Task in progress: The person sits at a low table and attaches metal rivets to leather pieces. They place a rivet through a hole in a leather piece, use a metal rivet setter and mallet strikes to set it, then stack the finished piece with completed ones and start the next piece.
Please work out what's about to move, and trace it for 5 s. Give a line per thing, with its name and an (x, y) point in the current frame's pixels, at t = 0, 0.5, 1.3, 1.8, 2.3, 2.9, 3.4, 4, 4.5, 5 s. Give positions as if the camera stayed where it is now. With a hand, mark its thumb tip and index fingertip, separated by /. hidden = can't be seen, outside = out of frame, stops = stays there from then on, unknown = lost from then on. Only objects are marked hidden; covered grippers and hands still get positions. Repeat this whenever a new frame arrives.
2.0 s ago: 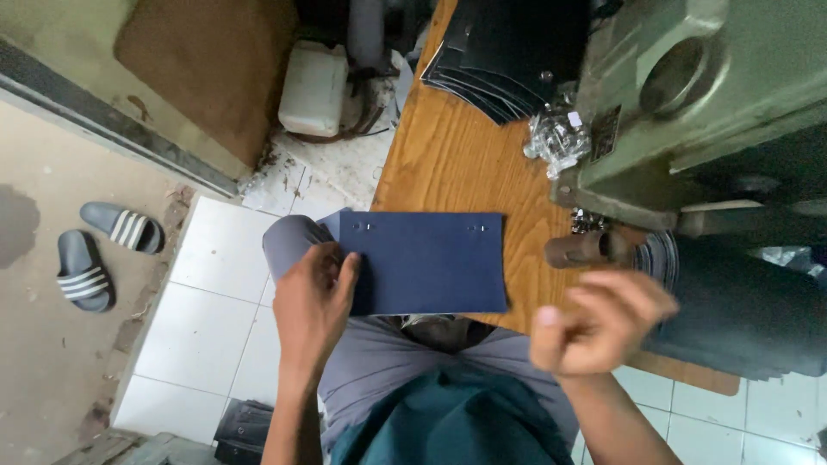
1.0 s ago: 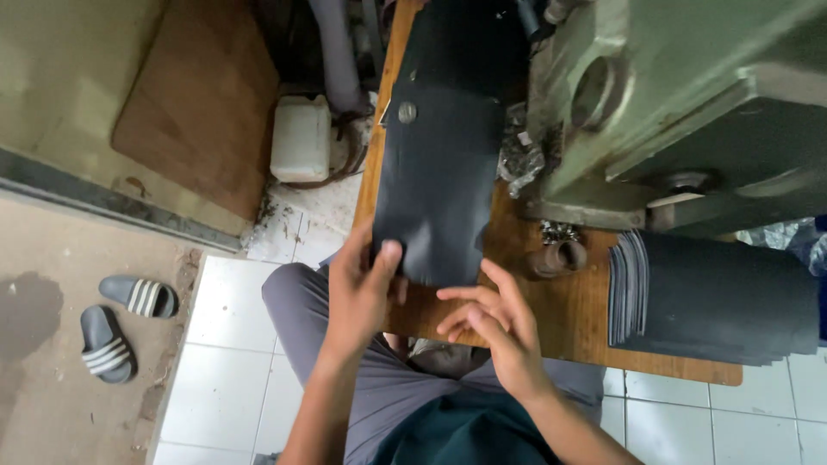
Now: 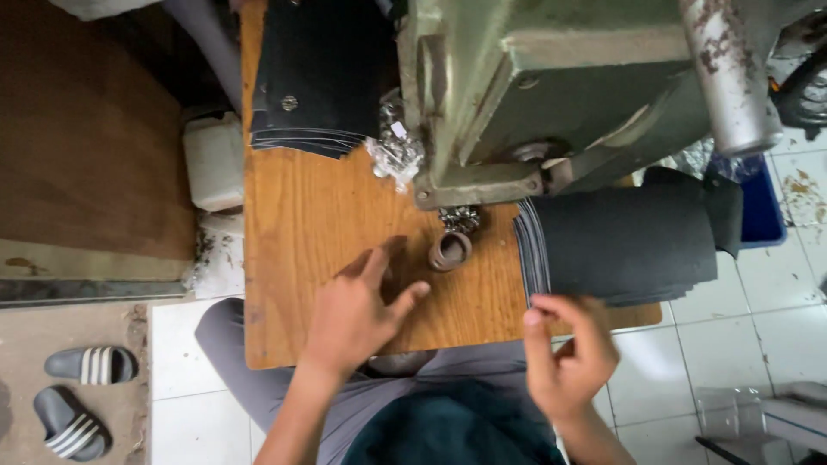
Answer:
plain black leather piece: (627, 242) (632, 250) (639, 274) (494, 297) (335, 297) (326, 307) stops
stack of plain black leather pieces: (618, 248) (618, 248) (618, 248) (618, 248) (618, 248) (601, 256) (590, 265) (587, 255) (589, 264) (586, 268)
left hand: (418, 284)/(394, 239) (481, 317)/(468, 321) (549, 312)/(547, 298) (394, 357)/(393, 344) (283, 352)/(281, 380) (529, 373)/(497, 300) (540, 355)/(503, 283) (531, 385)/(517, 326) (310, 327)/(295, 306) (332, 299)/(315, 274)
right hand: (529, 314)/(536, 302) (632, 273)/(727, 248) (704, 321)/(752, 291) (594, 366)/(613, 329) (475, 331)/(481, 318) (665, 272)/(674, 252) (614, 319)/(693, 267) (600, 315)/(697, 273) (594, 327)/(700, 277) (593, 330)/(690, 280)

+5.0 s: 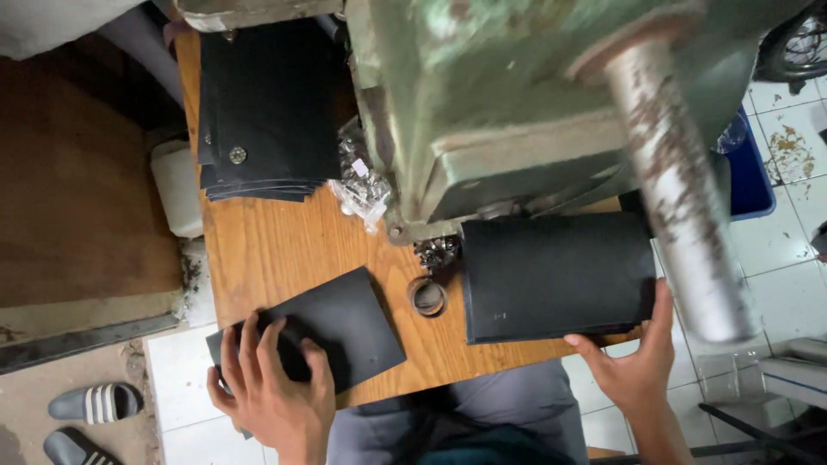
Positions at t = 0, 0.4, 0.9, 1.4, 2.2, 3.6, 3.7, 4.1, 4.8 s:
plain black leather piece: (310, 344) (307, 340) (310, 331) (302, 346) (296, 354) stops
stack of plain black leather pieces: (558, 276) (543, 279) (546, 281) (524, 308) (556, 278) (547, 280) stops
small metal snap fastener: hidden hidden hidden hidden hidden (426, 251) (427, 250) (461, 258) (359, 408)
left hand: (302, 346)/(282, 325) (312, 358)/(293, 334) (358, 348)/(331, 312) (353, 361)/(327, 328) (487, 353)/(470, 319) (303, 441)/(299, 433) (305, 441)/(301, 431) (319, 435)/(313, 427) (359, 427)/(339, 434)
right hand: (571, 338)/(661, 284) (556, 312)/(565, 288) (444, 269)/(415, 250) (460, 284)/(450, 252) (580, 330)/(657, 262) (439, 256)/(430, 246) (437, 256)/(433, 245) (471, 273)/(465, 248) (377, 407)/(367, 387)

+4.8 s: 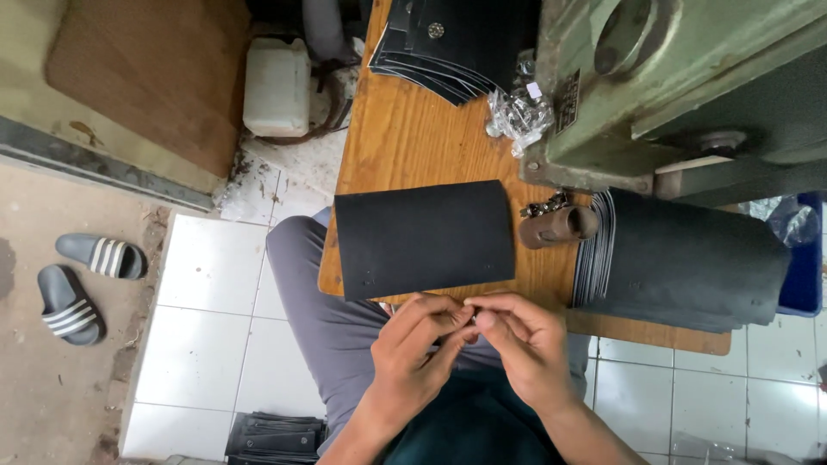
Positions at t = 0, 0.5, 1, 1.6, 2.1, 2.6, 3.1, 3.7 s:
small metal snap fastener: (472, 314) (469, 319) (472, 341) (503, 311) (477, 306) (454, 301) (460, 273) (465, 298)
left hand: (478, 328)/(464, 324) (466, 329)/(456, 336) (470, 341)/(463, 335) (502, 316)/(501, 324) (455, 308)/(453, 301) (448, 311)/(448, 309) (456, 287)/(455, 284) (459, 306)/(456, 296)
right hand: (481, 323)/(469, 304) (480, 321)/(463, 310) (475, 343)/(483, 333) (510, 327)/(506, 305) (509, 336)/(513, 333) (650, 170)/(686, 160) (505, 299)/(510, 285) (473, 312)/(464, 289)

